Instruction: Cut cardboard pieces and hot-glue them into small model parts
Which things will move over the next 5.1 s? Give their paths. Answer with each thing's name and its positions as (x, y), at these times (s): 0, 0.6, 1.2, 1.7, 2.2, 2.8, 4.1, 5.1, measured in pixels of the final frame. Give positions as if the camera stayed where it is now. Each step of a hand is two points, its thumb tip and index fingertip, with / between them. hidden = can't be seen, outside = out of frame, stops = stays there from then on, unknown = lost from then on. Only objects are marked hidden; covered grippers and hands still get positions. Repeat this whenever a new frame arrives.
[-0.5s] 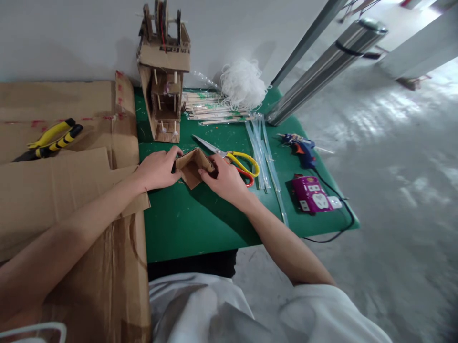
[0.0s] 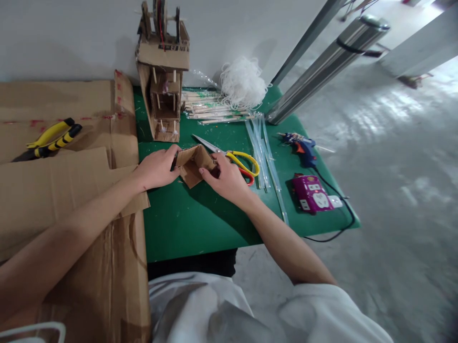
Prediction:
left hand: (178, 168)/(180, 155) (180, 167)/(184, 156) (180, 167)/(179, 153) (177, 167)/(179, 152) (178, 170)/(180, 155) (177, 177)/(184, 160) (182, 176)/(177, 174) (170, 164)/(172, 160)
right hand: (201, 171)/(206, 162) (205, 168)/(208, 161) (205, 169)/(207, 160) (204, 172)/(205, 164) (205, 172)/(205, 163) (207, 170)/(207, 161) (196, 185)/(192, 185) (203, 188)/(198, 192)

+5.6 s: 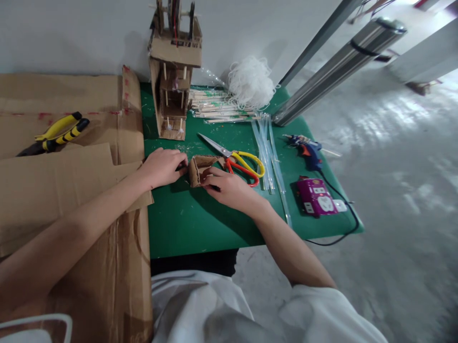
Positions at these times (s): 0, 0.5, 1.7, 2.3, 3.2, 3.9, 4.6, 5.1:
small folded cardboard piece: (201, 171) (201, 170) (202, 171) (209, 164) (209, 176) (210, 182) (208, 179) (198, 170)
blue hot glue gun: (307, 149) (307, 149) (307, 149) (307, 149) (307, 149) (309, 145) (375, 136) (260, 185)
left hand: (186, 169)/(183, 167) (183, 166)/(179, 167) (180, 137)/(178, 145) (213, 186)/(200, 173) (194, 175)/(199, 171) (201, 187)/(200, 184) (202, 182)/(202, 175) (197, 179)/(201, 162)
right hand: (207, 187)/(203, 190) (208, 187)/(203, 190) (207, 184)/(202, 186) (222, 177)/(216, 178) (309, 256)/(313, 267) (296, 150)/(312, 162) (334, 151)/(346, 153) (243, 196)/(259, 185)

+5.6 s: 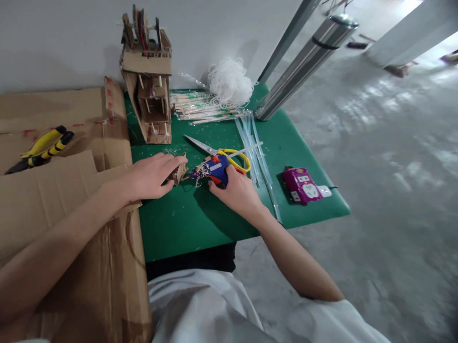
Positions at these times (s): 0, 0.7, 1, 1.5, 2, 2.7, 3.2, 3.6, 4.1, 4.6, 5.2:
left hand: (173, 180)/(186, 162) (176, 178)/(185, 169) (175, 177)/(184, 169) (176, 178)/(186, 171) (176, 180)/(187, 172) (175, 180)/(188, 176) (175, 181)/(188, 176) (175, 180)/(187, 175) (176, 181)/(189, 174) stops
right hand: (210, 182)/(219, 175) (207, 184)/(217, 181) (208, 185)/(216, 182) (207, 185)/(215, 181) (208, 186)/(215, 182) (208, 187)/(214, 182) (209, 187)/(217, 183) (207, 188)/(215, 181) (208, 188)/(215, 182) stops

